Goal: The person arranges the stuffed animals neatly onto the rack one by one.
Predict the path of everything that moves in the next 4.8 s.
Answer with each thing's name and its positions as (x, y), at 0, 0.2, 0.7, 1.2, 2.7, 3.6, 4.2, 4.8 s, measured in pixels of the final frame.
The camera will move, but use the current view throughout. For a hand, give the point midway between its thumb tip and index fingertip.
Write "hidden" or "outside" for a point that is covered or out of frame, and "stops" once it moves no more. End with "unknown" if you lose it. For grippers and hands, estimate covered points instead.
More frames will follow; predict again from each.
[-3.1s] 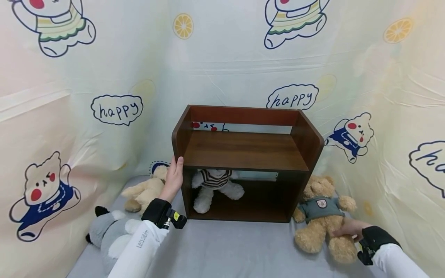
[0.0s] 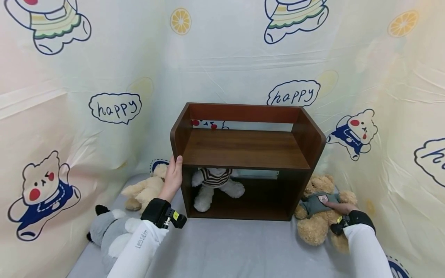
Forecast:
tan teddy bear in blue shirt: (323, 207) (323, 208) (324, 210) (326, 211) (336, 212) (339, 220) (340, 223) (335, 223)
right hand: (327, 206) (327, 208) (329, 213) (333, 213) (344, 210) (346, 217) (343, 220) (336, 221)

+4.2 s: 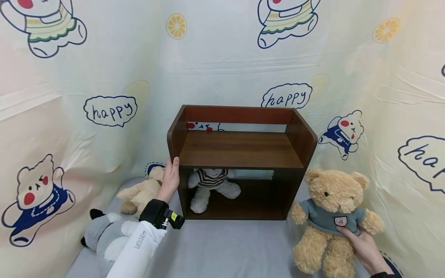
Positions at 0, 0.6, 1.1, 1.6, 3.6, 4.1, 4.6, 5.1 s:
tan teddy bear in blue shirt: (332, 221) (328, 221) (320, 221) (311, 221) (284, 219) (276, 215) (273, 211) (269, 208)
right hand: (335, 218) (329, 219) (322, 217) (312, 217) (286, 214) (276, 210) (274, 205) (270, 203)

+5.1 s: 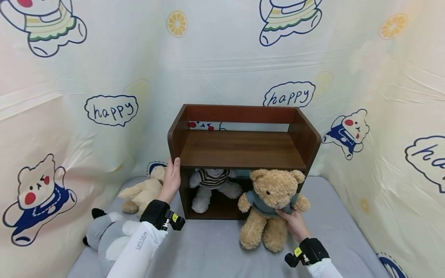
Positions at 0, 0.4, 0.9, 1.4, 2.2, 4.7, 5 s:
tan teddy bear in blue shirt: (271, 208) (268, 205) (265, 200) (261, 196) (258, 189) hidden (258, 184)
right hand: (272, 204) (269, 200) (266, 196) (261, 197) (258, 185) unknown

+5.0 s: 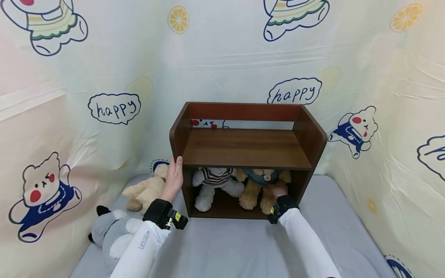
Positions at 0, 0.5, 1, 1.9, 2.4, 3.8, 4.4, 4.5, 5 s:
right hand: (261, 183) (263, 186) (264, 191) (265, 205) (273, 208) (292, 194) (301, 182) (304, 179) (311, 164)

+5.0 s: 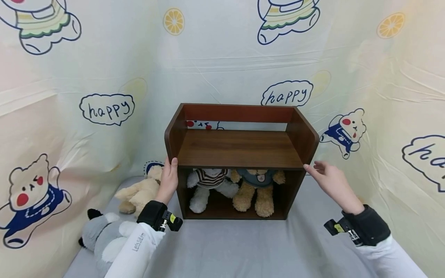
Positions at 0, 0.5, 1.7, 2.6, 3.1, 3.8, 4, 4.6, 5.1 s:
right hand: (304, 164) (308, 156) (297, 154) stops

